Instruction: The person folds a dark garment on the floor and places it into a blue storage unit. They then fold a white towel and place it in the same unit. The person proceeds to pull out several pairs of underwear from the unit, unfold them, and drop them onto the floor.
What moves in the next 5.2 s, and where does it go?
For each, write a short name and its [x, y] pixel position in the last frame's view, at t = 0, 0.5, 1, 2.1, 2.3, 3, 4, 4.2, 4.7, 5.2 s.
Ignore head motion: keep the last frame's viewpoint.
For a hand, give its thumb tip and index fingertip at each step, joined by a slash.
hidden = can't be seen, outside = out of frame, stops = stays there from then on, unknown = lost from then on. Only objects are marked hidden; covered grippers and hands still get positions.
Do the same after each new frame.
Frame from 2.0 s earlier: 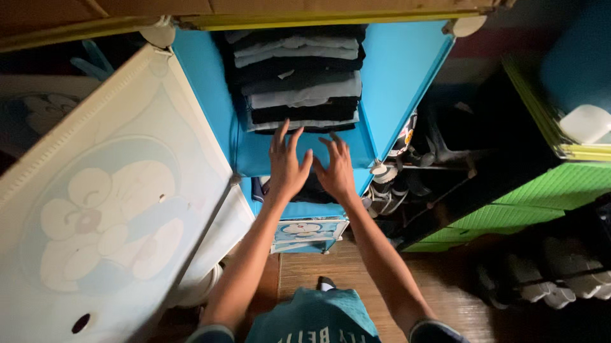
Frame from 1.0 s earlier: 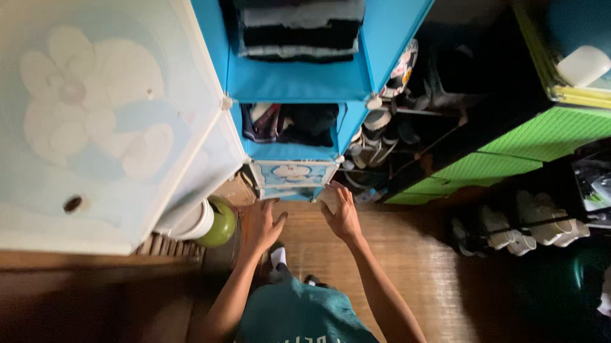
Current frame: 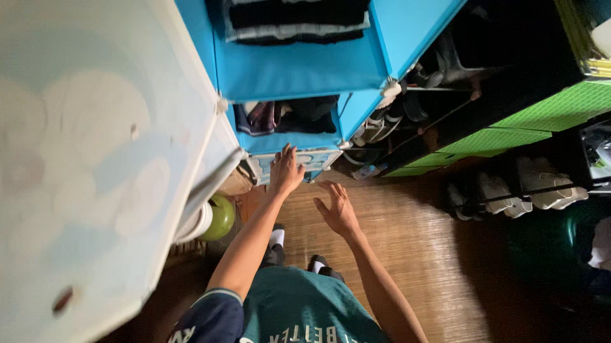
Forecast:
beige and brown boxer shorts with red waistband: [261, 116] [261, 116] [262, 111] [285, 134] [292, 136] [298, 131] [309, 166] [310, 165] [354, 164] [335, 162]
navy shorts with teal panel: [243, 122] [243, 122] [243, 122] [279, 169] [288, 166] [310, 166] [314, 207] [312, 209] [314, 190] [313, 166]
left hand: [302, 166]/[293, 147] [293, 134]/[281, 115] [279, 125]/[277, 117] [267, 144]/[255, 151] [269, 132]/[269, 134] [256, 136]/[267, 137] [284, 157]/[301, 153] [287, 156]/[306, 154] [276, 162]/[275, 164] [323, 190]/[314, 164]
right hand: [315, 200]/[320, 184] [308, 184]/[311, 170] [311, 181]/[314, 170] [296, 153]/[293, 146] [303, 161]/[300, 155] [339, 167]/[341, 161] [345, 183]/[352, 174] [323, 181]/[339, 168] [348, 171]/[343, 164] [330, 168]/[325, 161]

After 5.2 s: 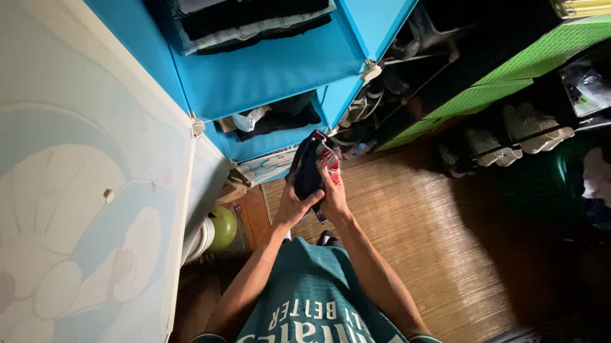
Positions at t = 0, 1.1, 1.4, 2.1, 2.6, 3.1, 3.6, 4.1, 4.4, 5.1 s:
beige and brown boxer shorts with red waistband: [327, 164] [326, 164] [356, 169] [352, 189] [360, 188] [342, 197] [353, 203] [401, 225] [411, 267] [446, 298]
navy shorts with teal panel: [306, 171] [280, 180] [273, 144] [261, 141] [250, 136] [258, 129] stops
left hand: [322, 194]/[307, 168] [258, 167]/[270, 160] [236, 117]/[246, 105] [205, 58]/[208, 57] [279, 167]/[265, 148] [327, 174]/[332, 151] [351, 184]/[350, 180] [425, 228]/[426, 221] [466, 267]/[469, 260] [532, 294]/[539, 295]
right hand: [324, 168]/[317, 162] [372, 172]/[358, 162] [403, 179]/[391, 168] [405, 187]/[392, 176] [401, 188]/[388, 174] [361, 198]/[361, 182] [403, 221]/[410, 210] [454, 275]/[469, 270] [476, 323]/[478, 322] outside

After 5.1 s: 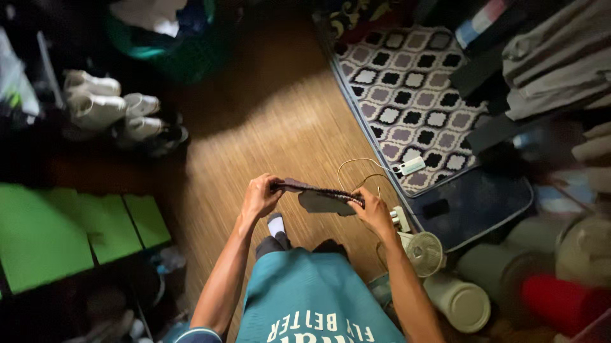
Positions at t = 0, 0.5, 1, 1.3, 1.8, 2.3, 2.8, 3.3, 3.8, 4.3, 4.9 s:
beige and brown boxer shorts with red waistband: [320, 197] [324, 163] [324, 158] [333, 143] [359, 130] stops
left hand: [282, 191]/[282, 182] [292, 140]/[293, 135] [308, 114]/[308, 114] [336, 88]/[335, 85] [325, 146]/[321, 136] [298, 166]/[293, 164] [277, 175]/[263, 166] [236, 214]/[215, 212] [207, 288]/[186, 296] outside outside
right hand: [350, 202]/[355, 195] [358, 160]/[363, 156] [360, 152]/[363, 149] [376, 137]/[379, 134] [376, 161]/[378, 159] [342, 162]/[344, 159] [308, 160]/[306, 154] [255, 185]/[250, 178] [207, 269]/[197, 261] [196, 337]/[181, 335] outside

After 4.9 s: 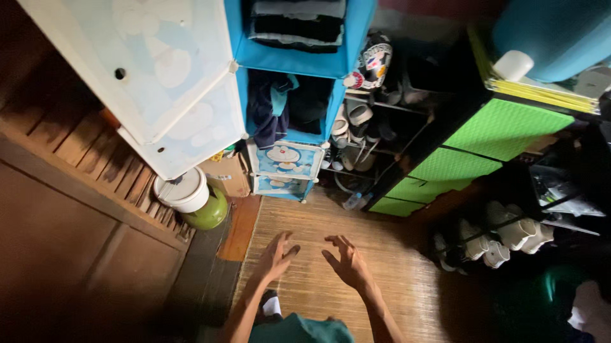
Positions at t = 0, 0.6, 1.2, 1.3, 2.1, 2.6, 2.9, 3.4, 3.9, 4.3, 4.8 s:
navy shorts with teal panel: [270, 110] [270, 110] [270, 110] [270, 110] [273, 117] [283, 122] [277, 111] [289, 96] [304, 109] [312, 142] [340, 185]
left hand: [299, 246]/[291, 230] [280, 206]/[273, 194] [295, 158]/[288, 147] [297, 153]/[290, 141] [302, 90]/[297, 84] [303, 86]/[301, 81] [303, 83]/[299, 79] [310, 92]/[314, 86] [323, 112]/[332, 109] [323, 124]/[326, 122] [342, 161]/[341, 157]
right hand: [324, 253]/[328, 240] [301, 208]/[305, 189] [314, 161]/[320, 146] [315, 156]/[322, 138] [310, 134]/[322, 121] [312, 131]/[322, 124] [310, 129]/[320, 122] [309, 117]/[321, 107] [321, 121]/[339, 103] [327, 131]/[334, 127] [365, 162]/[368, 160]

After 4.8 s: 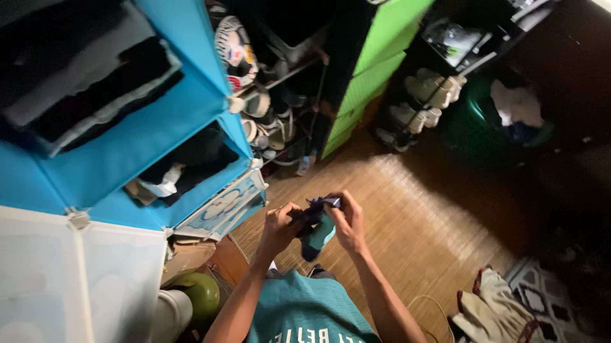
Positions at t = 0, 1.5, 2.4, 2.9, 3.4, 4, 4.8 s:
navy shorts with teal panel: [315, 227] [394, 226] [407, 264] [445, 285] [469, 277] [493, 262] [489, 264]
left hand: [305, 219]/[300, 213] [355, 198]/[361, 180] [403, 213]/[399, 208] [441, 235]/[437, 230] [485, 236]/[480, 234] [511, 231]/[505, 229] [537, 260]/[557, 246]
right hand: [329, 207]/[329, 200] [450, 259]/[447, 250] [444, 310]/[445, 316] [469, 339]/outside [494, 332]/[492, 340] [496, 310]/[495, 316] [501, 311]/[502, 318]

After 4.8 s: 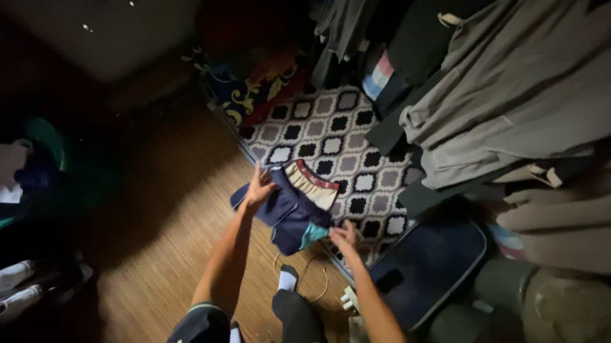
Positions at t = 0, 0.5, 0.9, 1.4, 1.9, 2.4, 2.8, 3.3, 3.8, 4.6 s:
navy shorts with teal panel: [286, 214] [303, 204] [303, 204] [303, 204] [303, 204] hidden hidden hidden hidden hidden
left hand: [277, 182]/[262, 157] [262, 247]/[251, 231] [254, 266]/[245, 255] [227, 332]/[203, 324] outside outside outside outside outside outside
right hand: [329, 224]/[336, 215] [314, 247]/[316, 240] [292, 252]/[290, 244] [256, 286]/[250, 272] outside outside outside outside outside outside

